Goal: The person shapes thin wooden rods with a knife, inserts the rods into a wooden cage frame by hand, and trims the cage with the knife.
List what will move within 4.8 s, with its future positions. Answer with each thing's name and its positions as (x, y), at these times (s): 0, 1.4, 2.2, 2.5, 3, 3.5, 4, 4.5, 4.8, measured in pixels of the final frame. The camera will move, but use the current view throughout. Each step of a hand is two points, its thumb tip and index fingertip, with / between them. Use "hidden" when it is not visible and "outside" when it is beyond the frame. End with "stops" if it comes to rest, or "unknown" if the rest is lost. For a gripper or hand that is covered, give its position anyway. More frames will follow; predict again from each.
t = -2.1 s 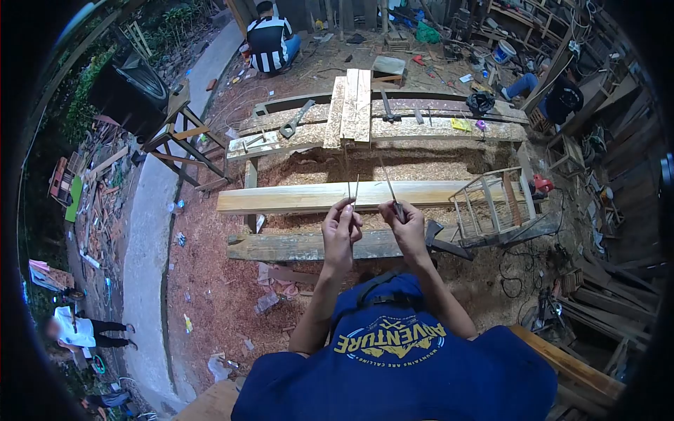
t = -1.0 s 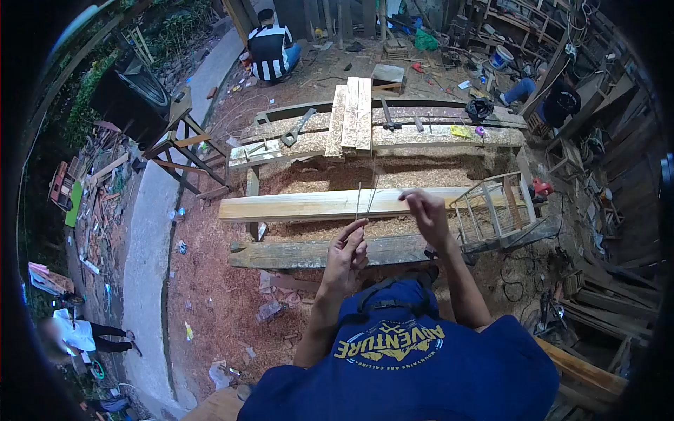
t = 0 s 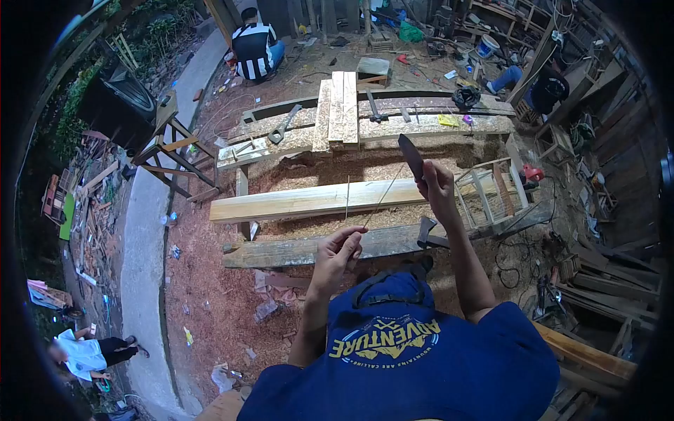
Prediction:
knife with dark handle: (414, 162) (364, 223) (367, 207) (354, 221) (360, 203) (363, 210) (364, 212) (359, 216) (348, 218)
thin wooden rod: (384, 195) (382, 206) (397, 194) (398, 196) (394, 181) (405, 187) (406, 188) (417, 186) (413, 183)
left hand: (357, 235)/(366, 229) (359, 241)/(363, 239) (352, 240)/(355, 238) (354, 237)/(357, 234) (347, 239)/(350, 236) (345, 237)/(350, 237) (355, 231)/(358, 233) stops
right hand: (427, 160)/(418, 180) (380, 217)/(380, 230) (380, 207)/(375, 215) (368, 221)/(367, 227) (372, 205)/(371, 214) (375, 214)/(375, 224) (376, 215)/(373, 215) (370, 221)/(371, 221) (358, 226)/(360, 229)

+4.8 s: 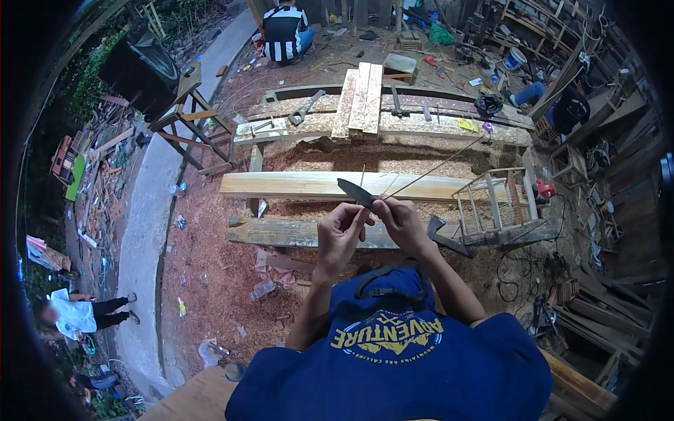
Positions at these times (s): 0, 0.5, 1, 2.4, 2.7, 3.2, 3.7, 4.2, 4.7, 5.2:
knife with dark handle: (363, 197) (361, 199) (363, 197) (351, 216) (347, 223) (365, 213) (378, 208) (363, 216) (364, 209) (358, 221)
thin wooden rod: (432, 171) (406, 233) (394, 259) (364, 195) (363, 197) (365, 197) (370, 195) (371, 197) (356, 195) (372, 198)
left hand: (366, 210)/(368, 212) (357, 198)/(375, 211) (377, 208)/(382, 212) (352, 217)/(358, 201) (349, 224)/(355, 204) (351, 220)/(359, 205) (357, 219)/(364, 203) (357, 224)/(364, 204) (349, 218)/(353, 202) (359, 222)/(368, 206)
right hand: (372, 205)/(374, 210) (374, 203)/(374, 196) (380, 204)/(378, 193) (366, 223)/(365, 209) (361, 232)/(361, 210) (376, 222)/(376, 200) (387, 217)/(387, 200) (374, 224)/(374, 202) (374, 216)/(373, 199) (367, 231)/(369, 209)

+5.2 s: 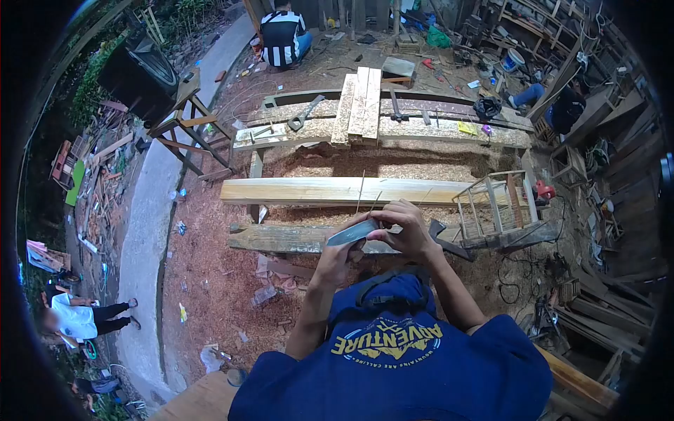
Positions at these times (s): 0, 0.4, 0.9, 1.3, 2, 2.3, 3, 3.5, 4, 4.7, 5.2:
knife with dark handle: (359, 229) (373, 217) (433, 167) (390, 200) (399, 193) (404, 188) (382, 197) (402, 216) (422, 205) (398, 203) (372, 200)
thin wooden rod: (373, 206) (373, 202) (361, 215) (365, 214) (378, 211) (378, 207) (360, 218) (375, 223) (348, 201) (380, 220) (370, 226)
left hand: (361, 230)/(369, 214) (361, 227)/(366, 209) (353, 230)/(361, 219) (358, 226)/(363, 214) (365, 230)/(371, 219) (366, 225)/(373, 217) (354, 224)/(361, 222) (366, 218)/(371, 218) (353, 207)/(359, 204) (348, 224)/(365, 223) (365, 237)/(368, 232)
right hand: (368, 239)/(370, 217) (380, 226)/(386, 208) (434, 175)/(441, 168) (387, 212)/(392, 199) (382, 211)/(377, 209) (382, 206)/(380, 206) (366, 210)/(366, 213) (389, 227)/(386, 228) (414, 217)/(418, 220) (390, 216)/(387, 219) (382, 212)/(383, 197)

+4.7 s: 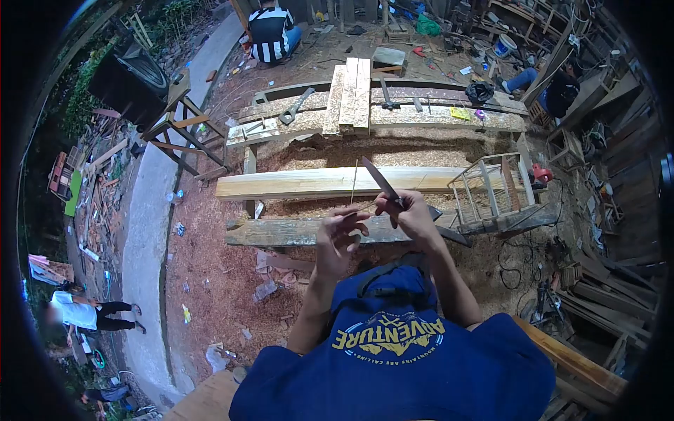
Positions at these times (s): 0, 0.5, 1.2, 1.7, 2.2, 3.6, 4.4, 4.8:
knife with dark handle: (386, 187) (359, 185) (350, 226) (356, 233) (356, 233) (383, 199) (385, 187) (354, 227)
thin wooden rod: (369, 205) (359, 213) (359, 193) (374, 209) (380, 181) (366, 183) (371, 181) (371, 183)
left hand: (336, 211)/(353, 209) (354, 224)/(358, 219) (345, 231)/(351, 221) (356, 229)/(364, 216) (349, 230)/(362, 215) (349, 228)/(360, 221) (353, 233)/(361, 224) (351, 228)/(359, 214)
right hand: (379, 201)/(376, 204) (369, 198)/(371, 183) (363, 231)/(374, 220) (373, 238)/(386, 228) (370, 241)/(385, 225) (390, 208)/(406, 202) (391, 196)/(406, 192) (366, 237)/(380, 223)

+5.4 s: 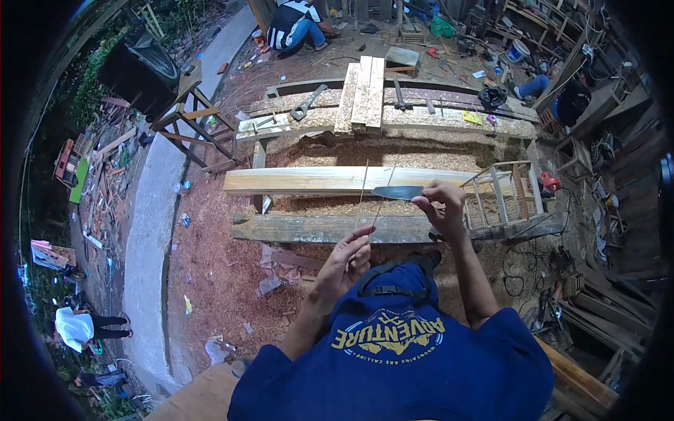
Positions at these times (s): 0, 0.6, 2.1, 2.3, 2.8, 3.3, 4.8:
knife with dark handle: (405, 193) (375, 229) (438, 170) (442, 165) (476, 166) (501, 185) (545, 209)
thin wooden rod: (384, 194) (387, 180) (408, 185) (409, 186) (436, 174) (492, 190) (552, 167)
left hand: (362, 237)/(373, 226) (361, 238)/(373, 220) (374, 237)/(381, 227) (382, 232)/(389, 223) (433, 216)/(434, 206) (500, 232)/(498, 226) (551, 206)/(545, 195)
right hand: (411, 199)/(424, 200) (384, 239)/(399, 226) (443, 176)/(455, 179) (446, 168)/(456, 174) (467, 168)/(467, 169) (503, 193)/(502, 199) (551, 211)/(548, 198)

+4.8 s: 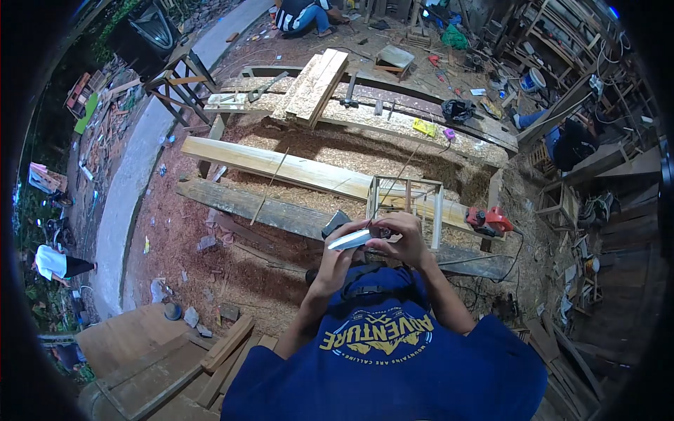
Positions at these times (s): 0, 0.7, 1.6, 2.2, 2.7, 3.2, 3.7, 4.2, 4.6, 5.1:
knife with dark handle: (357, 238) (369, 227) (375, 232) (397, 197) (366, 216) (372, 201) (377, 202) (356, 239) (371, 208) (363, 206)
thin wooden rod: (393, 186) (384, 183) (382, 206) (368, 216) (356, 229) (359, 211) (383, 192) (377, 207) (366, 220) (354, 219)
left hand: (363, 236)/(368, 220) (359, 234)/(369, 220) (366, 238)/(371, 224) (349, 252)/(357, 236) (339, 254)/(348, 240) (339, 246)/(346, 231) (361, 224)/(368, 215) (356, 238)/(364, 222) (350, 244)/(357, 231) (337, 242)/(343, 229)
right hand: (367, 244)/(374, 226) (382, 232)/(386, 215) (386, 237)/(391, 220) (402, 206)/(409, 193) (377, 221)/(382, 206) (368, 211)/(369, 203) (369, 212)/(366, 211) (368, 246)/(369, 227) (383, 218)/(387, 201) (372, 213)/(377, 201)

